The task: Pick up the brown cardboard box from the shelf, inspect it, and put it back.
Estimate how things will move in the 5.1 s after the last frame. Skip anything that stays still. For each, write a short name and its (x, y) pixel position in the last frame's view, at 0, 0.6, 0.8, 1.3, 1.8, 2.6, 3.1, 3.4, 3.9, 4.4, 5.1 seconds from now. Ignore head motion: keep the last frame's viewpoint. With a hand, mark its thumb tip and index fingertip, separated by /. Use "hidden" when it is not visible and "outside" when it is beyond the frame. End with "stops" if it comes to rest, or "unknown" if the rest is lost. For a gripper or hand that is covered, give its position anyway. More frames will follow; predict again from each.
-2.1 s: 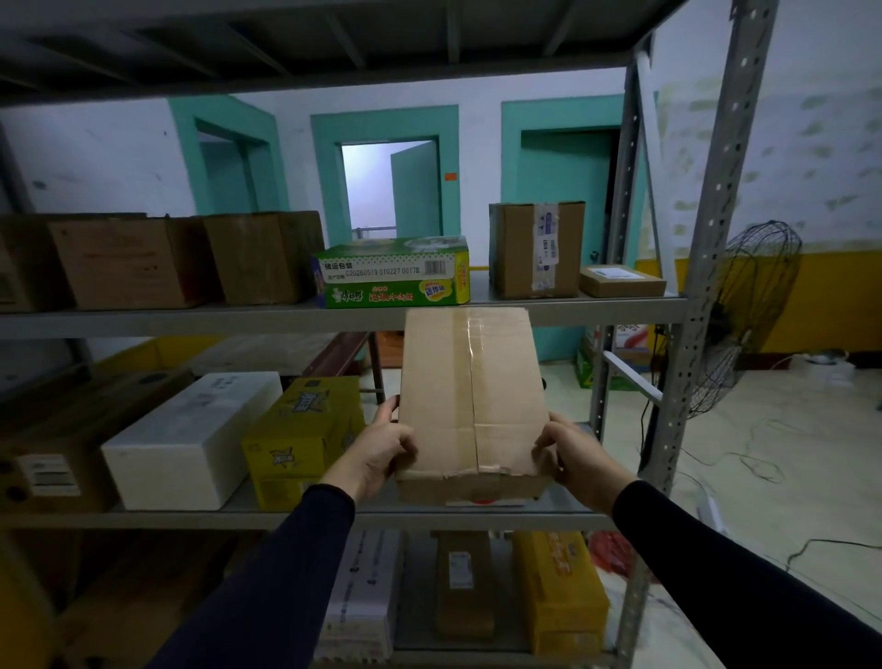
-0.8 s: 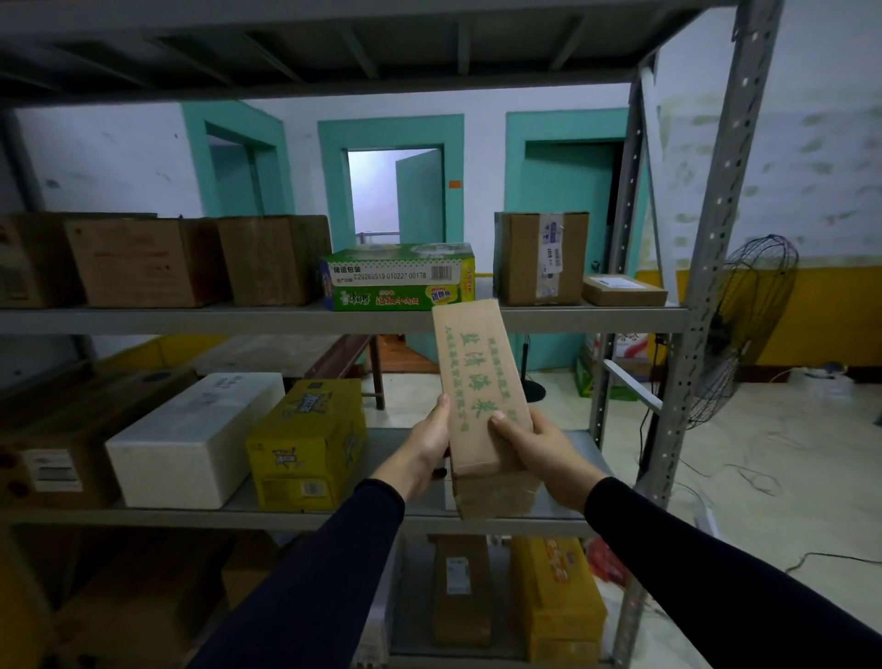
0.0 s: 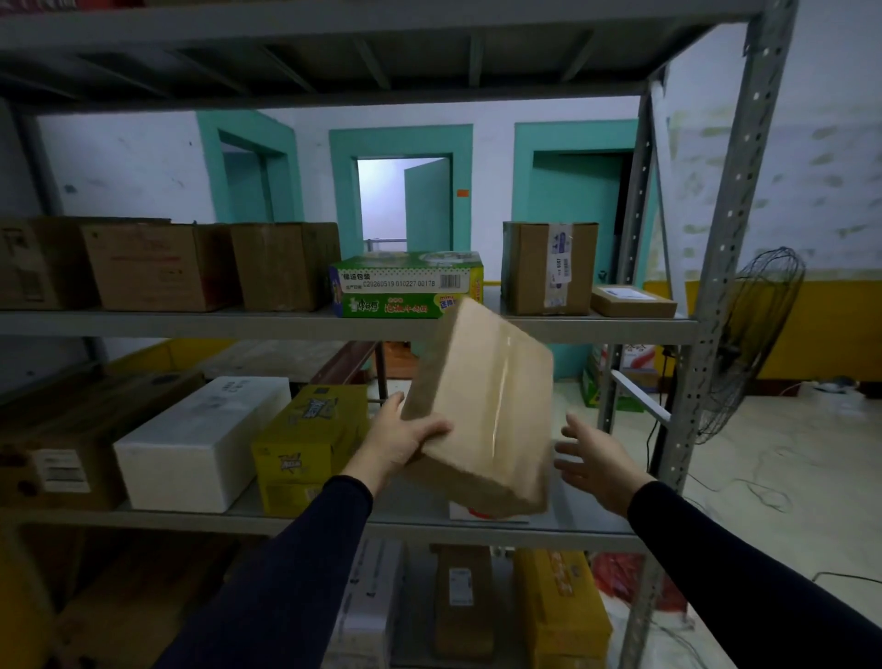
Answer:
brown cardboard box with green lettering: (480, 408) (474, 402) (485, 400) (518, 397) (501, 407) (514, 431) (514, 436) (522, 449) (534, 458) (588, 485) (575, 501)
left hand: (458, 420)/(422, 400) (465, 457)/(437, 375) (472, 456)/(453, 370) (465, 352)/(457, 348) (461, 371)/(450, 365) (475, 375)/(510, 382) (472, 373)/(508, 381) (489, 393)/(503, 401) (474, 430)/(482, 447) (570, 447)/(561, 449) (569, 475)/(555, 464)
right hand: (562, 412)/(553, 431) (538, 423)/(538, 433) (525, 403)/(528, 428) (556, 392)/(529, 393) (548, 398)/(524, 405) (546, 393)/(518, 398) (554, 386)/(515, 396) (552, 397)/(528, 408) (595, 430)/(593, 437) (642, 449)/(627, 458) (620, 475)/(621, 475)

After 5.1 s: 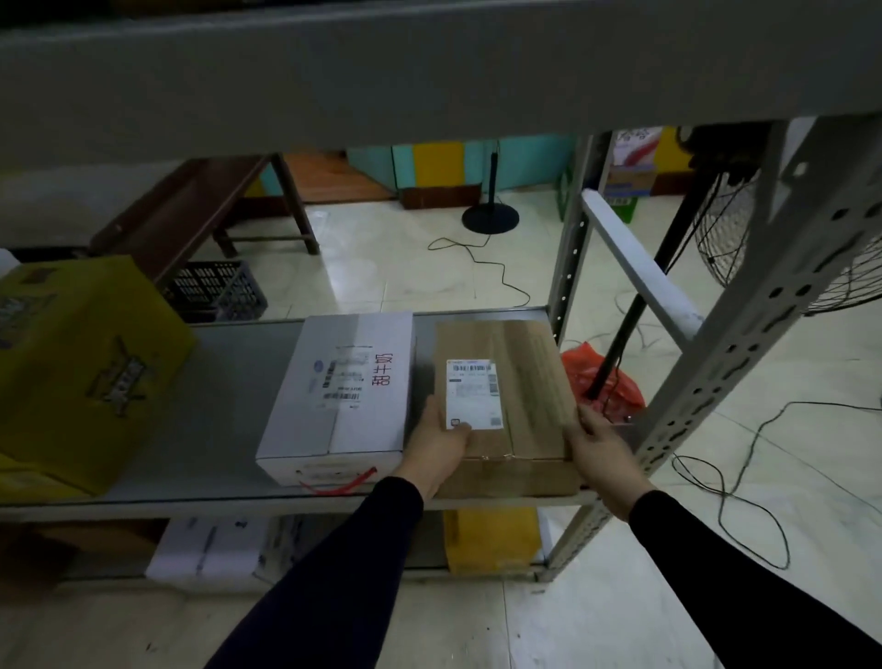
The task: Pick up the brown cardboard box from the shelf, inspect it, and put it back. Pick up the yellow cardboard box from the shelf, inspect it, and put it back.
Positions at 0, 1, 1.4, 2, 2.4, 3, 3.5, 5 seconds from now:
yellow tea carton with orange label: (492, 538) (492, 538) (492, 538) (492, 538) (492, 538) (494, 586) outside outside
left hand: (468, 426)/(451, 396) (452, 412)/(444, 408) (390, 528)/(410, 551) (442, 577)/(437, 573) (455, 542)/(454, 533) (429, 571)/(445, 567) (418, 645)/(444, 647) outside/(423, 665)
right hand: (565, 415)/(570, 401) (558, 437)/(565, 413) (528, 579)/(542, 542) (526, 587)/(538, 565) (530, 540)/(532, 523) (534, 570)/(523, 574) (535, 651)/(508, 666) outside/(498, 668)

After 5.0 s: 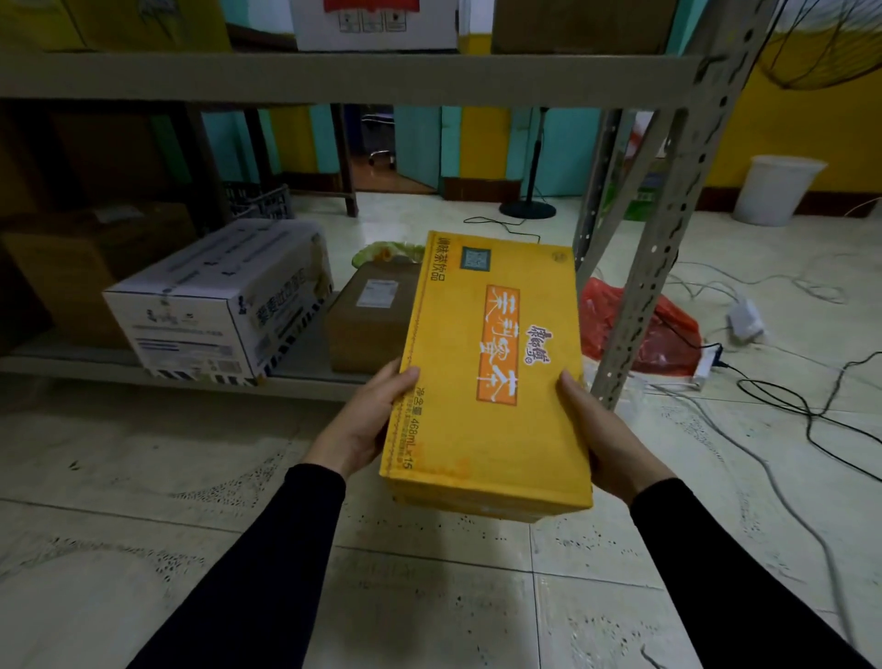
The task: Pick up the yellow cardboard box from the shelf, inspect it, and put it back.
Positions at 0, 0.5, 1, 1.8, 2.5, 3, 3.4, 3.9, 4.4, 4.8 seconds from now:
yellow tea carton with orange label: (489, 375) (491, 376) (528, 321) (508, 364) (487, 334) (511, 293) (493, 294) (471, 329) (500, 293) (484, 296)
left hand: (419, 369)/(428, 361) (435, 348)/(418, 341) (410, 310)/(428, 329) (445, 353)/(445, 329) (398, 300)/(433, 341) (437, 395)/(426, 333) (429, 377)/(416, 339) (369, 350)/(396, 353) (415, 321)/(407, 325) (432, 355)/(421, 341)
right hand: (562, 368)/(536, 375) (544, 387)/(538, 361) (602, 338)/(575, 324) (578, 346)/(545, 349) (531, 401)/(542, 344) (555, 370)/(551, 347) (556, 346)/(545, 332) (565, 349)/(549, 375) (549, 368)/(550, 353) (535, 384)/(541, 348)

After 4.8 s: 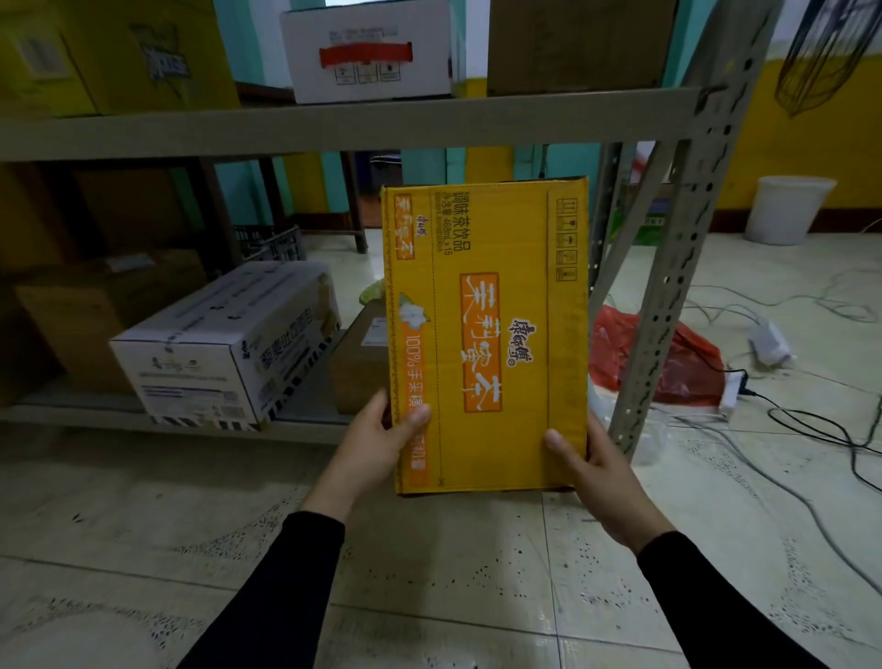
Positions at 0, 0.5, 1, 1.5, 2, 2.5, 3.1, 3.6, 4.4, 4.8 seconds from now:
yellow tea carton with orange label: (488, 337) (484, 386) (483, 385) (485, 373) (505, 379) (502, 367) (494, 368) (497, 366) (526, 353) (524, 349)
left hand: (434, 402)/(423, 387) (400, 384)/(392, 396) (404, 392)/(421, 399) (380, 393)/(395, 409) (418, 424)/(417, 395) (415, 444)/(407, 405) (376, 395)/(382, 400) (431, 374)/(428, 377) (477, 329)/(471, 334) (481, 324)/(465, 337)
right hand: (547, 431)/(552, 390) (588, 419)/(567, 423) (568, 362)/(539, 372) (580, 398)/(554, 397) (577, 386)/(560, 385) (546, 410)/(559, 376) (596, 412)/(584, 401) (576, 373)/(545, 366) (575, 332)/(574, 339) (570, 327)/(572, 340)

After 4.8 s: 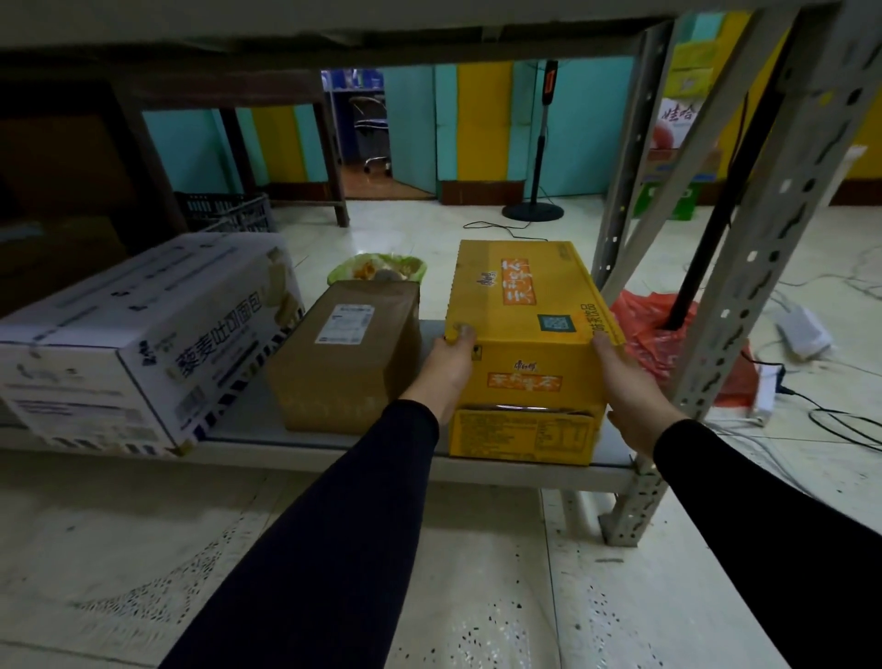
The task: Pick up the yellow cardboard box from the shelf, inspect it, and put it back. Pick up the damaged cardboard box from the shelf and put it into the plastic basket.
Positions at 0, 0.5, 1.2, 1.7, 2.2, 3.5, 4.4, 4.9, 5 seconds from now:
damaged brown cardboard box with white label: (349, 355) (349, 355) (332, 349) (319, 319) (235, 380) (234, 427) (230, 400) (259, 406) (257, 405)
left hand: (470, 320)/(449, 335) (341, 300)/(352, 320) (272, 336)/(290, 348) (239, 309)/(255, 314) (47, 288)/(125, 302) (102, 371)/(152, 365) (129, 381)/(134, 343) (151, 384)/(171, 344) (150, 381)/(165, 342)
right hand: (597, 325)/(594, 340) (463, 333)/(471, 315) (358, 329)/(403, 351) (363, 310)/(371, 323) (328, 319)/(298, 337) (290, 427)/(307, 388) (259, 394)/(299, 388) (286, 356)/(315, 393) (285, 356)/(311, 390)

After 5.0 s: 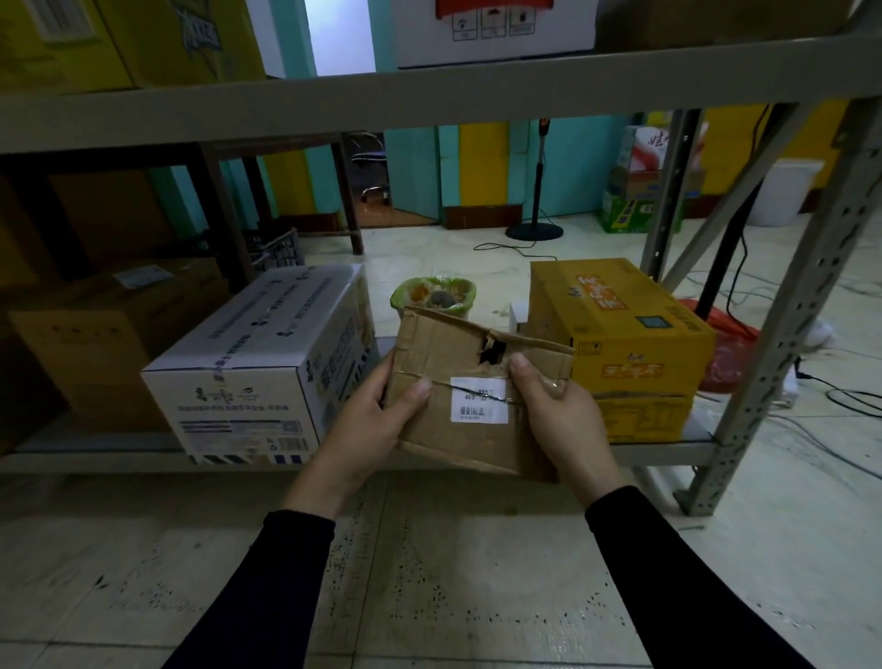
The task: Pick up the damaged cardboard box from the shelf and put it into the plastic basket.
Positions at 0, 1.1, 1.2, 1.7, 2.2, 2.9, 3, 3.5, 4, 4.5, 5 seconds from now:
damaged brown cardboard box with white label: (481, 395) (441, 331) (439, 324) (388, 202) hidden hidden hidden hidden hidden hidden hidden
left hand: (427, 377)/(426, 349) (354, 361)/(341, 351) (345, 357)/(335, 345) (247, 176)/(235, 195) unknown
right hand: (515, 354)/(511, 383) (546, 329)/(559, 341) (535, 321)/(549, 337) (525, 174)/(516, 217) unknown

